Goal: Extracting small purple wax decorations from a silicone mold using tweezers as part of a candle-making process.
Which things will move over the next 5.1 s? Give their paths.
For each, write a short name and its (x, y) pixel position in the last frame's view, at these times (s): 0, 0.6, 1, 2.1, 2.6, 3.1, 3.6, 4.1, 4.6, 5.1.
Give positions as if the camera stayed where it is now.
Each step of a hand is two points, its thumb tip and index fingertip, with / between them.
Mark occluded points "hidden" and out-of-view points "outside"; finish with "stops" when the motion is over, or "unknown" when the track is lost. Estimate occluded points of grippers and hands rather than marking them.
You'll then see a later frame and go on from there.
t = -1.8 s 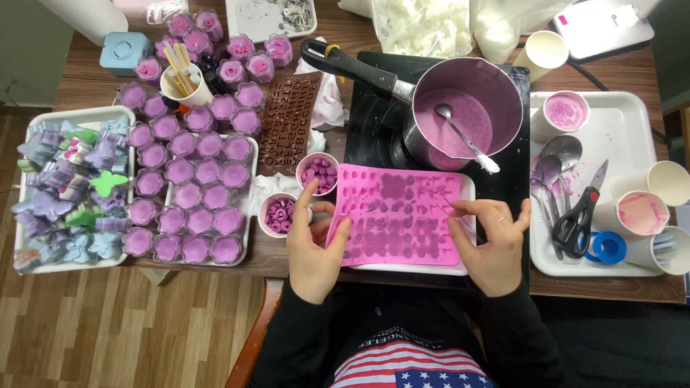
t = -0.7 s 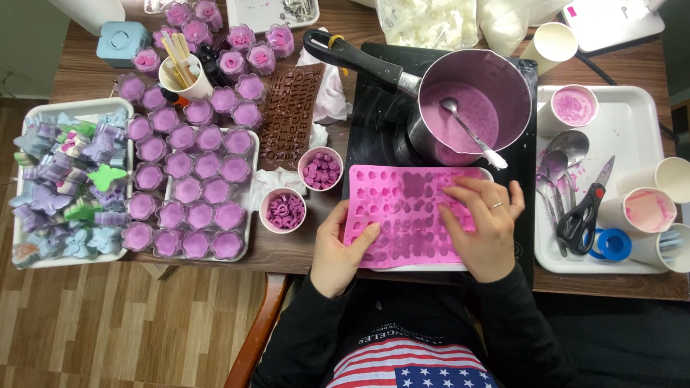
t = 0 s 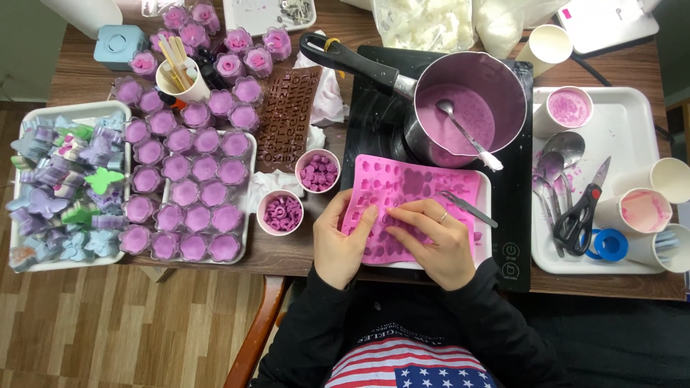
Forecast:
metal tweezers: (469, 208) (469, 208) (469, 208) (469, 208) (469, 208) (469, 208) (469, 196) (488, 201) (484, 195) (475, 201)
small purple wax decoration: hidden (417, 211) (441, 208) hidden (423, 220) (416, 228) (410, 225) (407, 221) (410, 221) (412, 222)
left hand: (374, 209)/(369, 193) (369, 210)/(361, 191) (365, 218)/(353, 189) (368, 213)/(356, 187) (419, 240)/(419, 214) (415, 239)/(417, 223) (406, 234)/(411, 215) stops
right hand: (390, 232)/(391, 210) (420, 222)/(414, 206) (452, 211)/(447, 214) (418, 222)/(415, 211) (433, 224)/(437, 209) (449, 218)/(453, 203) (458, 209)/(468, 197) (488, 219)/(475, 216) (458, 218)/(456, 207) (450, 224)/(451, 207)

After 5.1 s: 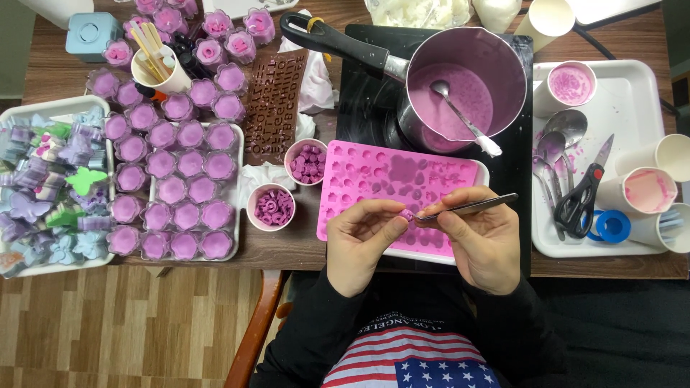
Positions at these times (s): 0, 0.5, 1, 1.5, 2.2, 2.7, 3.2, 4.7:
metal tweezers: (467, 209) (466, 208) (468, 209) (465, 209) (462, 209) (456, 206) (460, 208) (452, 211)
left hand: (401, 224)/(400, 207) (402, 224)/(401, 206) (395, 216)/(399, 205) (396, 215)/(399, 199) (392, 212)/(398, 199) (394, 216)/(401, 196) (395, 216)/(400, 201) (351, 227)/(329, 190)

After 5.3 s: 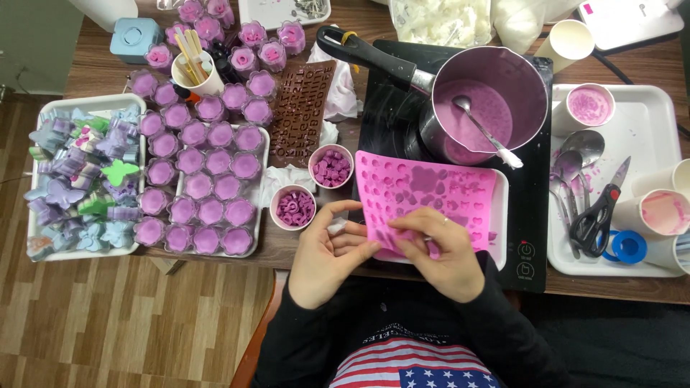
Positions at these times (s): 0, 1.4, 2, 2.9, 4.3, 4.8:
metal tweezers: (428, 239) (423, 238) (444, 212) (500, 211) (478, 214) (467, 212)
small purple wax decoration: hidden (388, 229) (414, 209) (421, 220) (431, 214) (433, 217)
left hand: (376, 246)/(361, 205) (383, 236)/(363, 215) (370, 245)/(356, 236) (421, 233)/(412, 222) (425, 226)/(425, 207) (429, 228)/(432, 211)
right hand: (399, 244)/(393, 224) (394, 242)/(393, 223) (423, 217)/(408, 210) (515, 208)/(481, 202) (483, 210)/(474, 199) (472, 207)/(463, 198)

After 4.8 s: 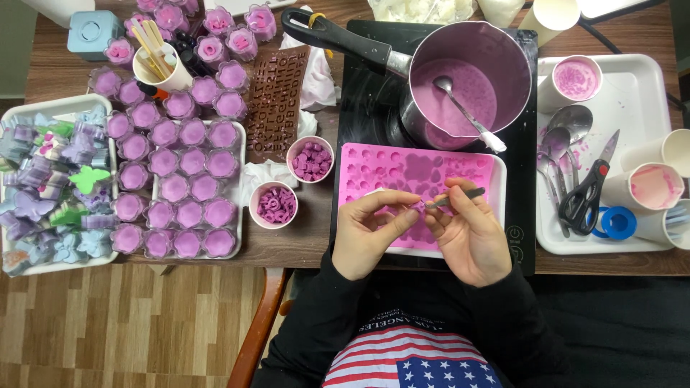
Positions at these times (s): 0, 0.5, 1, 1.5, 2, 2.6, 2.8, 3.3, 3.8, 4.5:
metal tweezers: (456, 198) (464, 200) (465, 199) (465, 198) (470, 195) (466, 199) (470, 201) (468, 201) (464, 196) (469, 201)
left hand: (416, 217)/(419, 199) (410, 213)/(415, 197) (407, 212)/(412, 197) (399, 203)/(399, 188) (405, 210)/(404, 187) (405, 212)/(397, 192) (408, 214)/(398, 187) (411, 213)/(404, 191) stops

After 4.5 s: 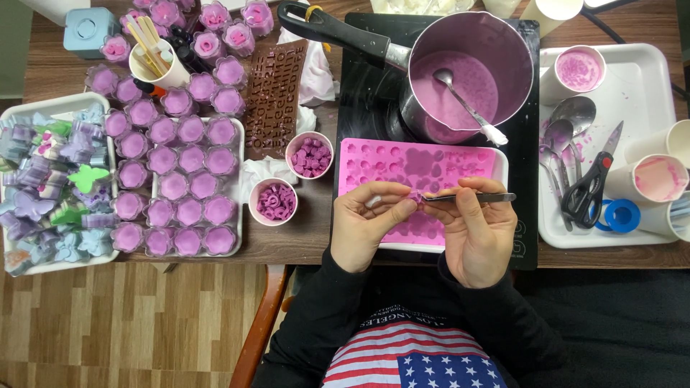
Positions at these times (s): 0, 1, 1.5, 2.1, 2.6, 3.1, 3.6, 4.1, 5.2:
metal tweezers: (469, 197) (471, 194) (468, 199) (470, 199) (459, 198) (461, 197) (444, 207) (424, 230) hidden
small purple wax decoration: (415, 196) (414, 194) (416, 199) (416, 194) (309, 157) hidden hidden hidden hidden
small purple wax decoration: hidden hidden hidden hidden hidden hidden hidden (384, 210) (428, 197)
left hand: (409, 208)/(405, 190) (406, 205)/(412, 186) (417, 211)/(416, 188) (411, 208)/(410, 189) (312, 164)/(302, 159) (329, 181)/(325, 181) (369, 219)/(364, 219) (378, 212)/(367, 207) (425, 214)/(424, 184)
right hand: (468, 193)/(463, 181) (461, 189)/(462, 178) (451, 196)/(452, 185) (451, 195)/(454, 185) (443, 195)/(442, 186) (446, 196)/(446, 185) (427, 206)/(423, 197) (398, 229)/(389, 207) (439, 202)/(426, 192)

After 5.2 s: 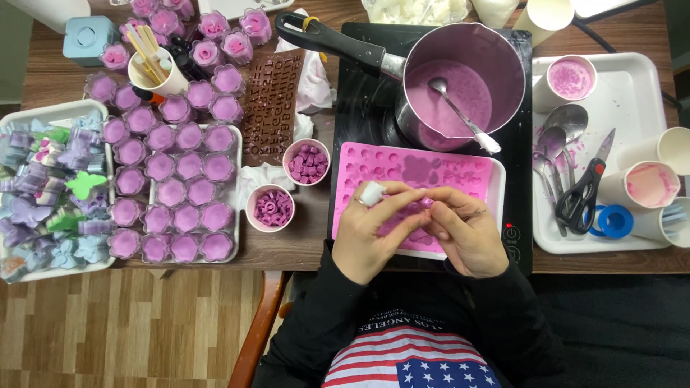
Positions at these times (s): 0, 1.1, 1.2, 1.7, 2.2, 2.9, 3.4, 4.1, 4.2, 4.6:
left hand: (423, 220)/(422, 190) (410, 217)/(410, 197) (411, 217)/(411, 197) (413, 218)/(414, 197) (412, 220)/(416, 199) (415, 218)/(421, 198) (414, 220)/(421, 198) stops
right hand: (436, 207)/(424, 197) (464, 206)/(469, 186) (462, 205)/(469, 183) (459, 206)/(462, 185) (460, 204)/(459, 185) (458, 206)/(461, 186) (458, 202)/(456, 186) (461, 207)/(462, 188) (458, 207)/(461, 188) (457, 207)/(457, 192)

